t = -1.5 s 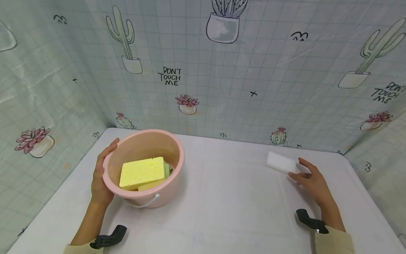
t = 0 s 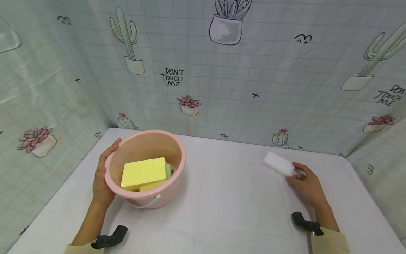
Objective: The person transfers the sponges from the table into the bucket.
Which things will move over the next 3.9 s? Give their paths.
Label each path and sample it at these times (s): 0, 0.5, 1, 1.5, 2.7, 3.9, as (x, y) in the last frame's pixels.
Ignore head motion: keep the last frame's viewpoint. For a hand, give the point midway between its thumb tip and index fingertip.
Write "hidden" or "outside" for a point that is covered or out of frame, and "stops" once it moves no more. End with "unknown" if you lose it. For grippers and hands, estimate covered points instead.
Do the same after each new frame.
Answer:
white rectangular sponge: (278, 164) (279, 164) (278, 162) (277, 158) (249, 138) (191, 138)
right hand: (290, 171) (290, 170) (290, 168) (289, 164) (262, 145) (207, 143)

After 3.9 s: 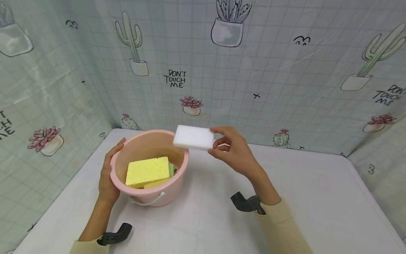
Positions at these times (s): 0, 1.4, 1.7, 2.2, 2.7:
white rectangular sponge: (193, 138) (145, 161) (143, 163) (144, 166) (147, 169)
right hand: (209, 142) (159, 158) (156, 161) (154, 162) (157, 160)

